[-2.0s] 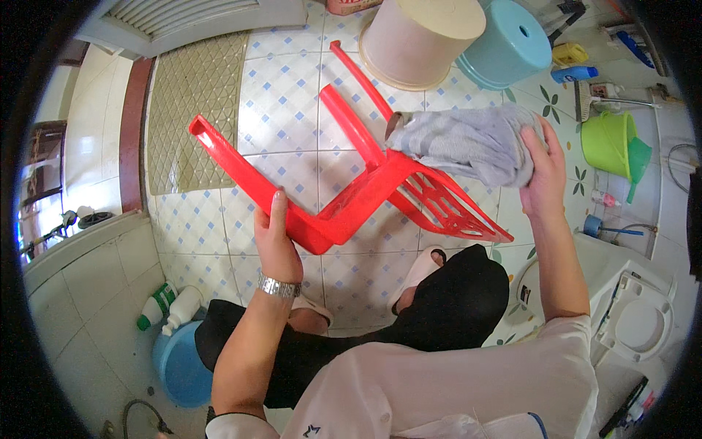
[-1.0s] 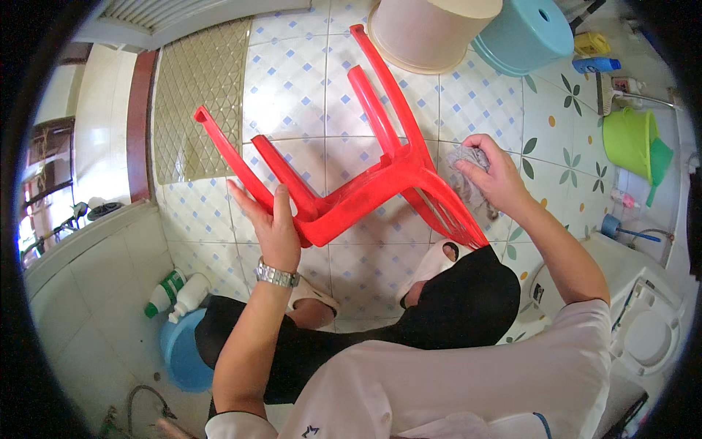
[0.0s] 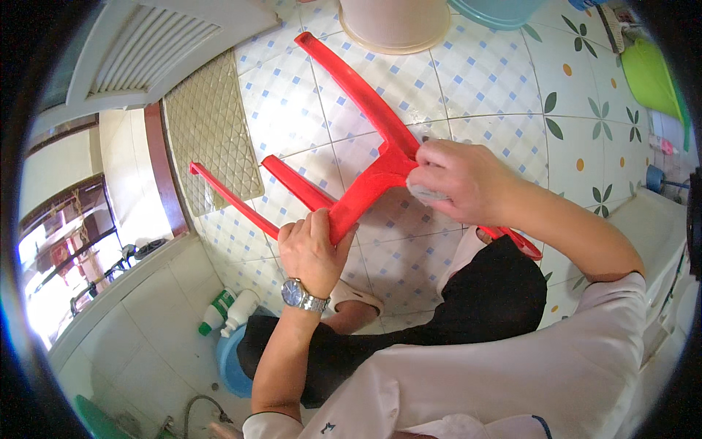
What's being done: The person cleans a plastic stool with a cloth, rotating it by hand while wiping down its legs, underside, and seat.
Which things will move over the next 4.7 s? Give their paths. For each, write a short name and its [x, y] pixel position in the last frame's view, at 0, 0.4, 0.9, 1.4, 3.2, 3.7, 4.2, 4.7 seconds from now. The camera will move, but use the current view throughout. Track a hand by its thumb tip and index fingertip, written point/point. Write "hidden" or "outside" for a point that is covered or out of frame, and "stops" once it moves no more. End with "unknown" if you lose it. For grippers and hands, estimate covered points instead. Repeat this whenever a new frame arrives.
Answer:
red plastic chair: [371, 187] [347, 197] [348, 201] [345, 198] [360, 201] [343, 231] [361, 199] [359, 184]
gray cloth: [426, 191] [369, 178] [369, 173] [441, 134] [375, 162] [376, 148] [390, 139] [432, 155]
left hand: [350, 227]/[328, 217] [340, 227]/[319, 221] [342, 231]/[320, 220] [339, 226]/[317, 220] [361, 233]/[336, 211] [347, 236]/[328, 217] [343, 237]/[325, 223] [328, 237]/[308, 232]
right hand: [431, 197]/[424, 184] [368, 184]/[366, 170] [368, 175]/[362, 170] [391, 173]/[384, 164] [366, 167]/[357, 152] [348, 223]/[337, 217] [406, 164]/[391, 144] [465, 234]/[443, 220]

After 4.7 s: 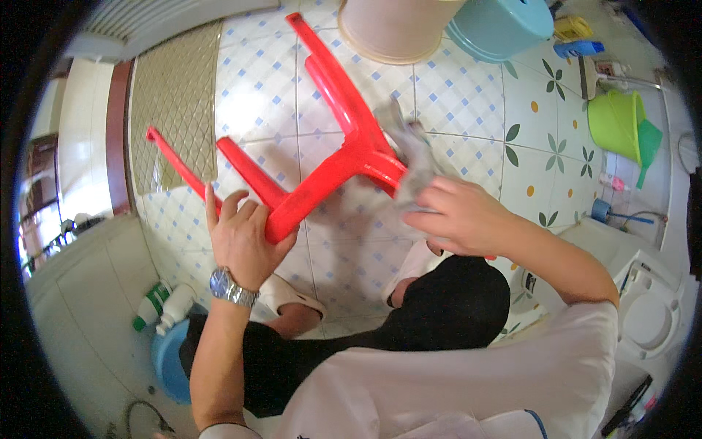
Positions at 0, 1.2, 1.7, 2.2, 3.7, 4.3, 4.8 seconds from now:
red plastic chair: [331, 178] [306, 143] [300, 163] [304, 156] [308, 151] [308, 145] [310, 142]
gray cloth: [411, 159] [424, 115] [358, 172] [398, 154] [351, 125] [339, 104] [353, 96]
left hand: [291, 230]/[270, 222] [270, 190]/[252, 170] [294, 214]/[286, 185] [294, 204]/[286, 176] [300, 194]/[293, 161] [301, 185]/[293, 153] [297, 181]/[289, 150]
right hand: [433, 238]/[415, 222] [424, 101]/[421, 93] [366, 171]/[365, 151] [354, 187]/[345, 179] [344, 139]/[352, 104] [333, 118]/[342, 87] [340, 91]/[349, 80]

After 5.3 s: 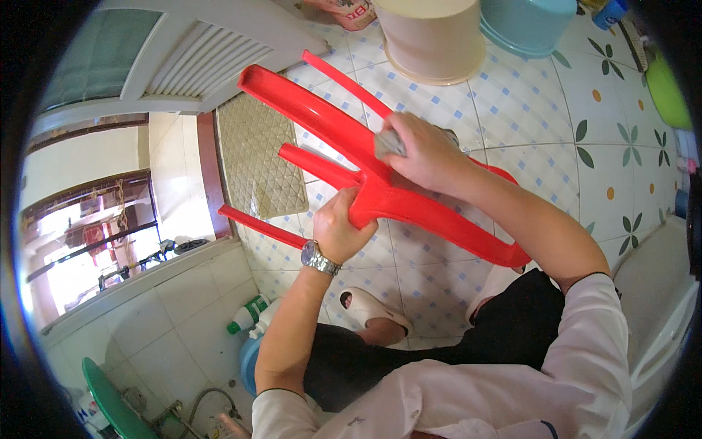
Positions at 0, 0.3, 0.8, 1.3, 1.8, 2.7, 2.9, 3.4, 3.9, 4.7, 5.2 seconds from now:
red plastic chair: [373, 181] [373, 189] [367, 187] [372, 181] [372, 182] [376, 177] [377, 174] [379, 173] [383, 168] stops
gray cloth: [389, 143] [372, 138] [311, 110] [253, 78] [277, 53] [273, 69] [280, 56] [278, 74] [321, 55] [288, 58] [289, 62]
left hand: [370, 216]/[358, 190] [375, 225]/[363, 197] [381, 232]/[370, 198] [388, 233]/[374, 202] [386, 233]/[373, 200] [389, 229]/[376, 199] [388, 225]/[375, 194] [388, 226]/[377, 195] [388, 217]/[375, 188] stops
right hand: [389, 157]/[390, 130] [369, 149]/[365, 117] [326, 117]/[304, 104] [258, 86]/[250, 74] [259, 74]/[265, 54] [272, 80]/[272, 61] [280, 63]/[288, 42] [276, 82]/[270, 66] [291, 34]/[304, 22] [299, 64]/[291, 63] [302, 64]/[282, 58]

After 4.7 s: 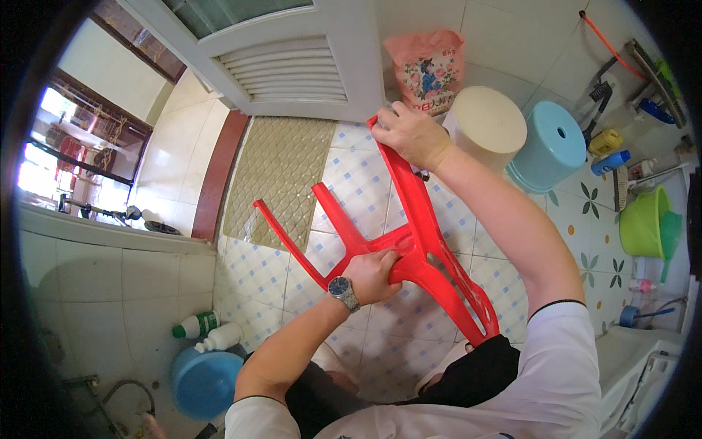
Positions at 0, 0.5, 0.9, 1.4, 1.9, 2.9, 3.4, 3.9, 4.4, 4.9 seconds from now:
red plastic chair: [406, 241] [407, 243] [406, 246] [405, 248] [403, 251] [396, 257] [395, 257] [392, 257] [403, 249] [402, 252]
gray cloth: [384, 123] [385, 127] [384, 129] [437, 220] [446, 184] [398, 161] [395, 153] [392, 159] [396, 135] [368, 132]
left hand: [397, 282]/[396, 256] [397, 284]/[397, 256] [396, 287]/[396, 260] [395, 289]/[396, 262] [393, 294]/[393, 266] [390, 302]/[393, 272] [388, 302]/[391, 274] [387, 304]/[391, 274] [393, 297]/[396, 267] [395, 298]/[397, 268]
right hand: [390, 134]/[384, 128] [393, 135]/[383, 121] [391, 130]/[388, 113] [421, 199]/[413, 189] [406, 145]/[373, 131] [376, 121]/[378, 117] [379, 109]/[376, 107] [379, 131]/[376, 129] [381, 127]/[386, 110] [361, 136]/[374, 121]

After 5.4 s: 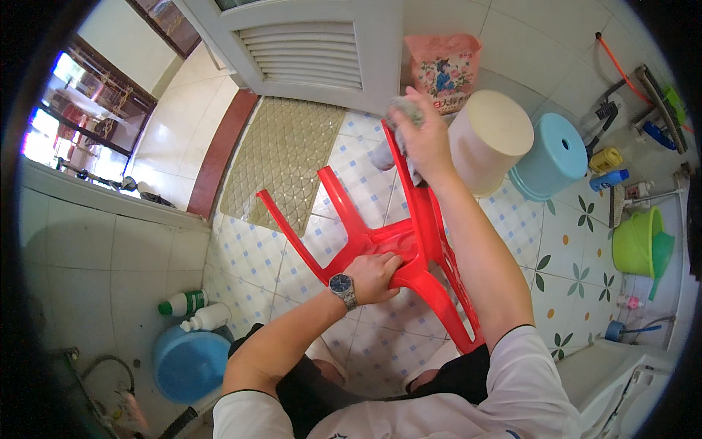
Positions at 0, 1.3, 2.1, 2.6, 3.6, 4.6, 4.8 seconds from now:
red plastic chair: [404, 241] [403, 248] [396, 255] [391, 257] [406, 217] [407, 245] [407, 251]
gray cloth: [399, 123] [419, 203] [440, 260] [419, 201] [504, 266] [480, 278] [476, 279]
left hand: [396, 289]/[401, 260] [392, 291]/[398, 262] [385, 291]/[392, 262] [381, 292]/[390, 262] [374, 265]/[376, 238] [379, 302]/[382, 273] [387, 293]/[385, 282]
right hand: [393, 109]/[404, 99] [428, 215]/[425, 192] [434, 278]/[434, 263] [409, 166]/[409, 158] [485, 266]/[477, 255] [465, 282]/[465, 264] [463, 283]/[462, 265]

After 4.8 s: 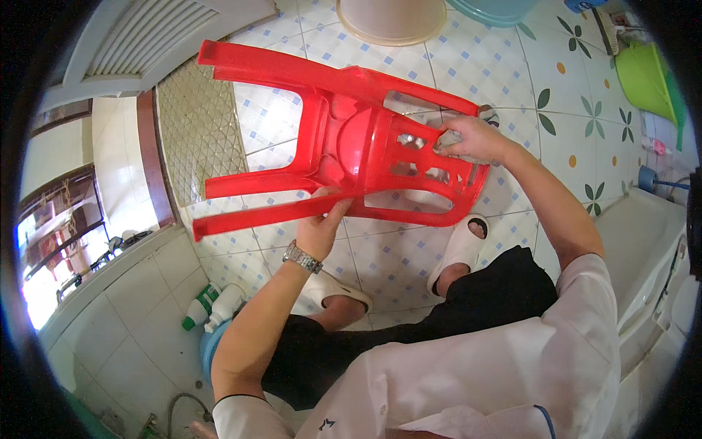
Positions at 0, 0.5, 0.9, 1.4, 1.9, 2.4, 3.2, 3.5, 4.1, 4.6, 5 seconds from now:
red plastic chair: [353, 143] [364, 140] [365, 140] [370, 142] [371, 142] [370, 141] [366, 138] [363, 146] [362, 152] stops
gray cloth: [461, 143] [466, 130] [417, 138] [426, 137] [427, 131] [419, 140] [422, 106] [440, 114] [381, 151] [366, 171] [379, 190]
left hand: [350, 204]/[344, 191] [371, 198]/[370, 194] [384, 195]/[381, 190] [384, 200]/[382, 196] [379, 200]/[378, 195] [373, 202]/[370, 198] [389, 191]/[383, 191] [393, 204]/[385, 203] [419, 206]/[406, 203] [422, 211]/[410, 198] [419, 209]/[416, 202]
right hand: [444, 154]/[437, 131] [460, 113]/[461, 85] [417, 138]/[419, 108] [421, 136]/[418, 109] [430, 144]/[422, 121] [430, 155]/[425, 135] [403, 124]/[389, 106] [402, 148]/[395, 140] [381, 145]/[374, 145] [346, 165]/[335, 164] [385, 188]/[384, 191]

